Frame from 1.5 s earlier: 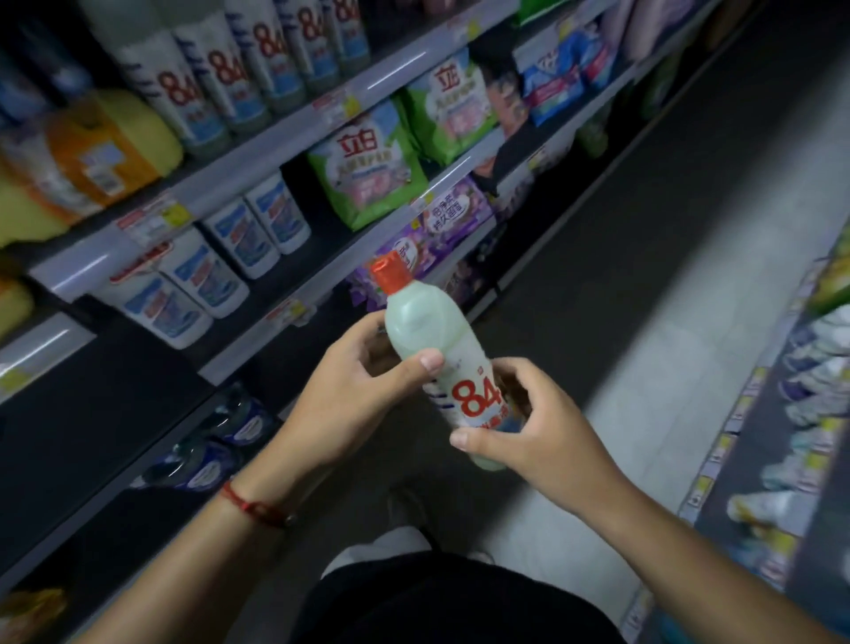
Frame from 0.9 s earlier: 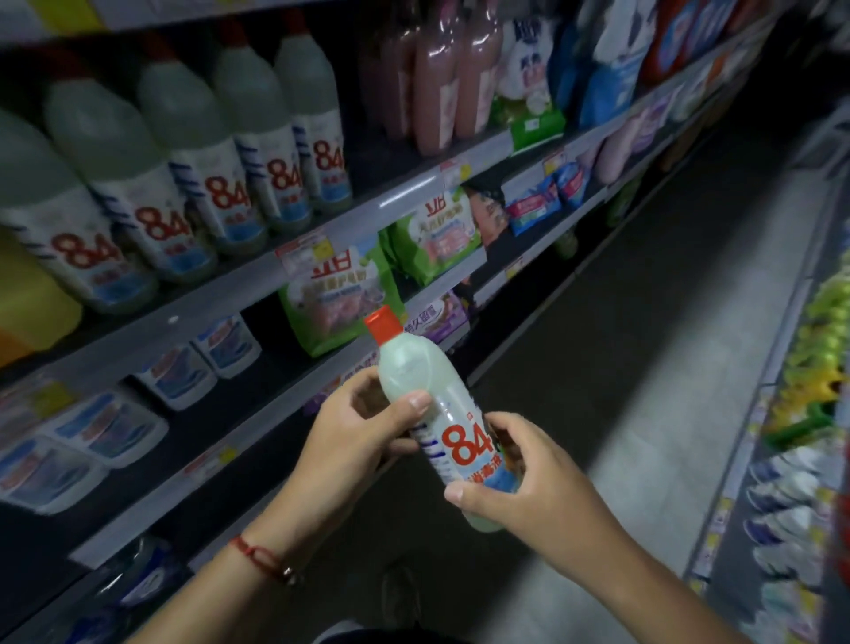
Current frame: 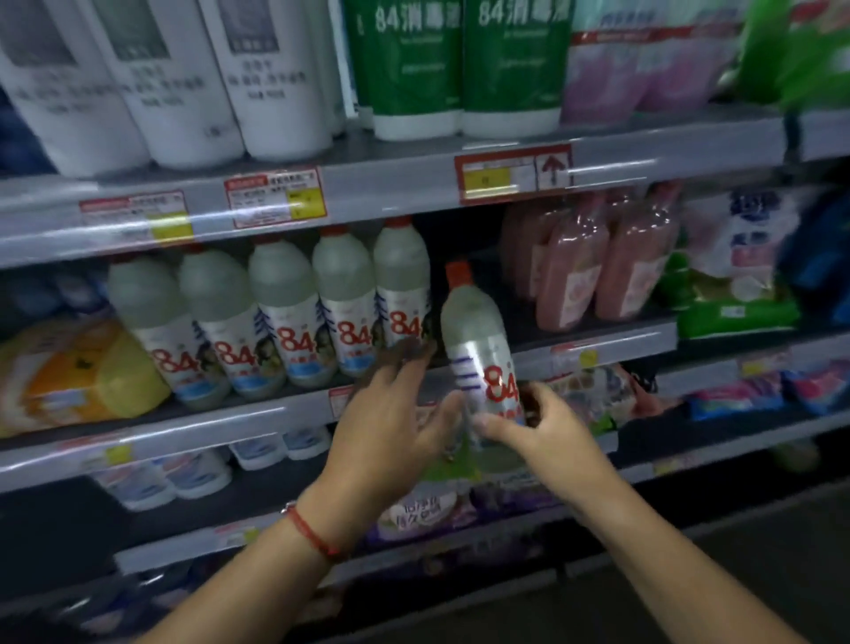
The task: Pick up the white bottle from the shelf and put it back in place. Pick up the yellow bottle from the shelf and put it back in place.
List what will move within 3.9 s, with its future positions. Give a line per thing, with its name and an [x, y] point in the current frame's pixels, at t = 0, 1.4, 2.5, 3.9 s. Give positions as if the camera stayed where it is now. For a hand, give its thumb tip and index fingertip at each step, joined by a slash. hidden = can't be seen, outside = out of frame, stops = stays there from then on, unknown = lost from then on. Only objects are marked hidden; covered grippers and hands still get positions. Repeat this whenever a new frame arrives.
white 84 bottle with red cap: [481, 365] [444, 295] stops
left hand: [460, 392]/[439, 342] [174, 503]/[145, 448] outside outside
right hand: [470, 419]/[490, 395] [238, 483]/[249, 399] outside outside/[64, 405]

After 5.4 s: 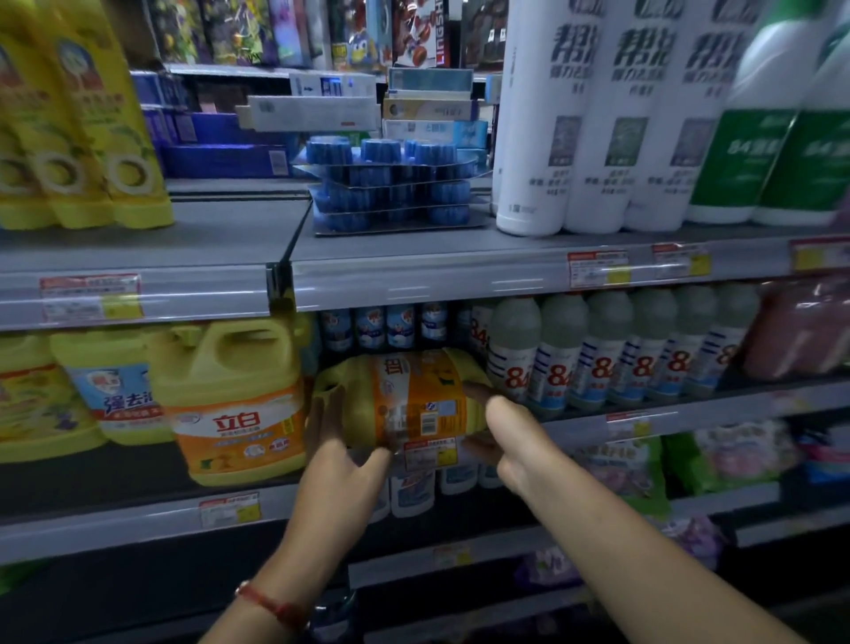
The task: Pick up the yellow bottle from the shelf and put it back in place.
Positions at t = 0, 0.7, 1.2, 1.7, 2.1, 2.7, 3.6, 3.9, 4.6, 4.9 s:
yellow detergent jug with orange label: [402, 397] [408, 420] [408, 465] [330, 524] [242, 548] [115, 514] [21, 421] [93, 410] stops
left hand: [386, 444]/[356, 397] [386, 423]/[353, 402] [392, 514]/[316, 430] [258, 551]/[301, 509] [178, 547]/[225, 523] [14, 586]/[48, 505] outside [64, 474]/[22, 399] outside outside
right hand: [469, 390]/[466, 396] [470, 416]/[482, 428] [505, 453]/[456, 448] outside/[390, 519] [229, 587]/[298, 469] [143, 526]/[216, 480] outside/[54, 469] [74, 481]/[101, 478] outside outside

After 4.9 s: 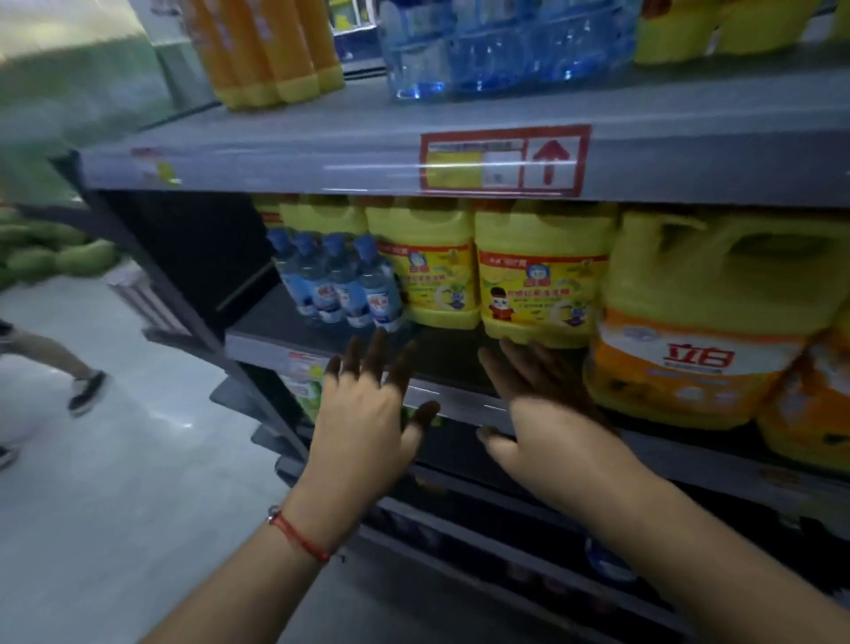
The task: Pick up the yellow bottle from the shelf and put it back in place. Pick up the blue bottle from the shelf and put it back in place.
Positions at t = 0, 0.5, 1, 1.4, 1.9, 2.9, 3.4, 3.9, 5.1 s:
small blue bottle: [380, 285] [380, 285] [398, 297] [354, 356] outside outside outside outside outside
left hand: [429, 407]/[403, 348] [352, 365]/[350, 319] [342, 354]/[355, 313] [313, 369]/[336, 319] outside outside outside outside [659, 588]/[582, 478]
right hand: [473, 414]/[481, 326] [358, 327]/[388, 278] [373, 326]/[395, 310] [329, 393]/[357, 369] outside outside outside outside [772, 621]/[766, 477]

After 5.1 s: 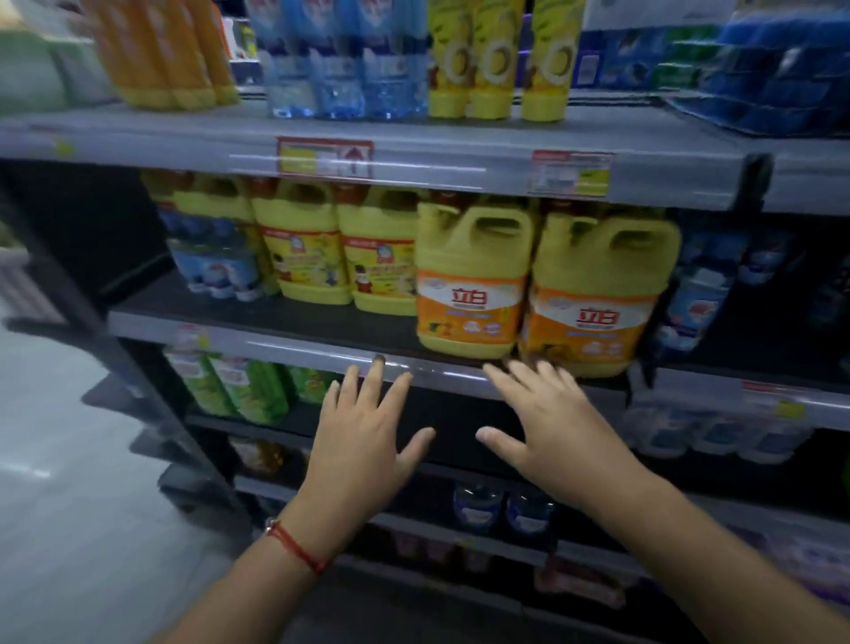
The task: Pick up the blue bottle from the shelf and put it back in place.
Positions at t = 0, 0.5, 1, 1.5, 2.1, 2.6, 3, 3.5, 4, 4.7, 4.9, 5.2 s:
small blue bottle: [240, 263] [240, 263] [240, 263] [237, 259] [67, 323] [82, 403] [170, 576] outside outside outside [842, 325] [799, 292]
left hand: [430, 427]/[400, 379] [231, 417]/[218, 380] [191, 364]/[183, 341] [178, 337]/[181, 299] [113, 284]/[154, 311] [177, 368]/[174, 402] [271, 547]/[319, 527] outside outside/[777, 635] [792, 439]/[803, 372] [729, 413]/[725, 364] [700, 435]/[696, 381]
right hand: [475, 420]/[484, 350] [261, 402]/[275, 345] [233, 321]/[261, 294] [224, 293]/[253, 282] [69, 357]/[110, 355] [66, 460]/[153, 449] [150, 629]/[237, 594] outside outside [780, 448]/[801, 425] [756, 382]/[774, 365] [723, 347]/[740, 315]

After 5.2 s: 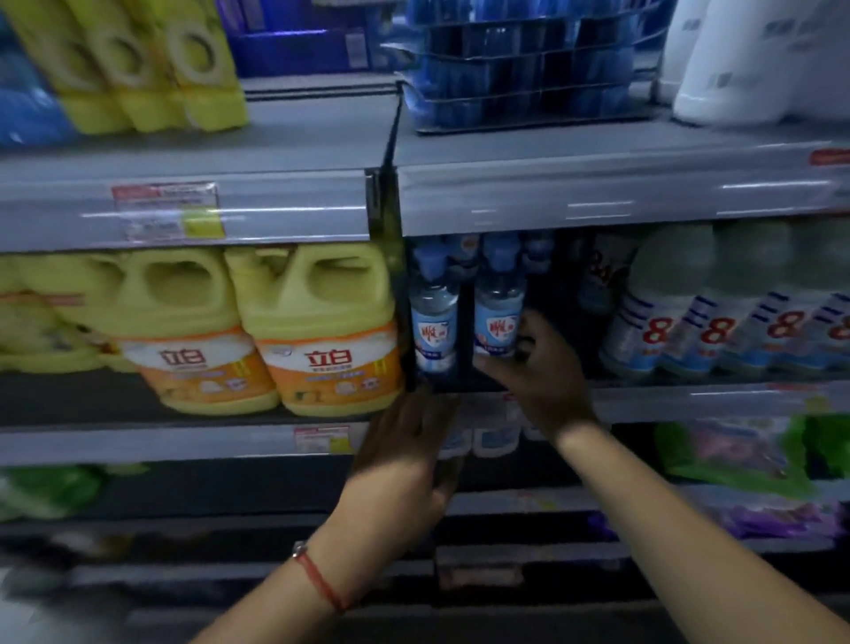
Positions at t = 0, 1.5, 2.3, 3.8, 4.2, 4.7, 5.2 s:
small blue bottle: [498, 308] hidden hidden [484, 321] stops
left hand: [454, 468]/[452, 406] outside outside outside outside outside outside
right hand: [476, 362]/[494, 322] outside outside outside outside outside outside

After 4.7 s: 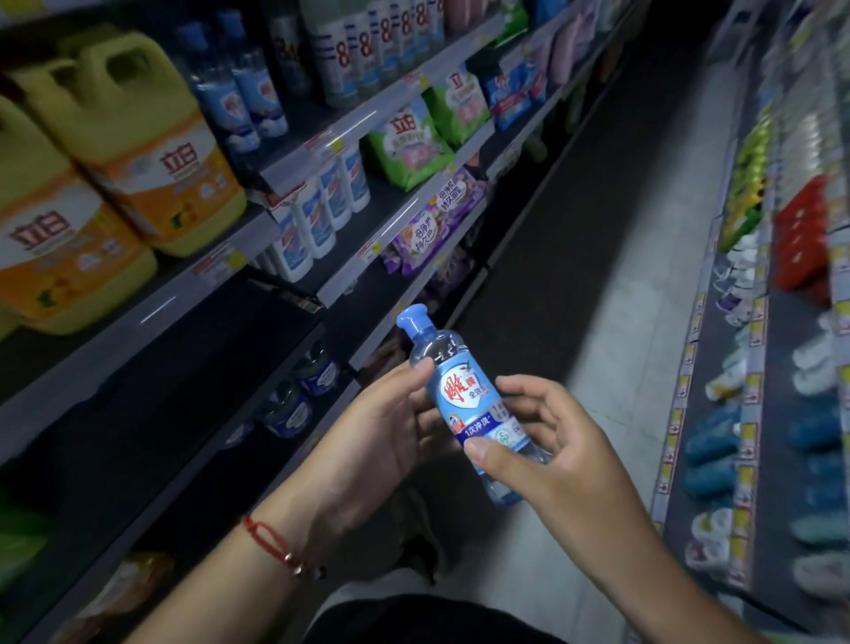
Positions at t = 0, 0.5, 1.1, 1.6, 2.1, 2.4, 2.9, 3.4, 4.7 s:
small blue bottle: [467, 405] [429, 232] [365, 113] [279, 70] [273, 78] [271, 79] [271, 79] hidden hidden
left hand: [433, 363]/[461, 367] [417, 223]/[422, 226] [353, 109]/[328, 73] [322, 182]/[283, 142] [329, 198]/[287, 165] [325, 203]/[278, 163] [246, 299]/[171, 278] outside outside
right hand: [467, 454]/[493, 394] [442, 258]/[444, 223] [375, 153]/[362, 120] [291, 106]/[280, 75] [285, 113]/[272, 79] [302, 117]/[286, 77] [278, 230]/[224, 190] [22, 600]/outside outside

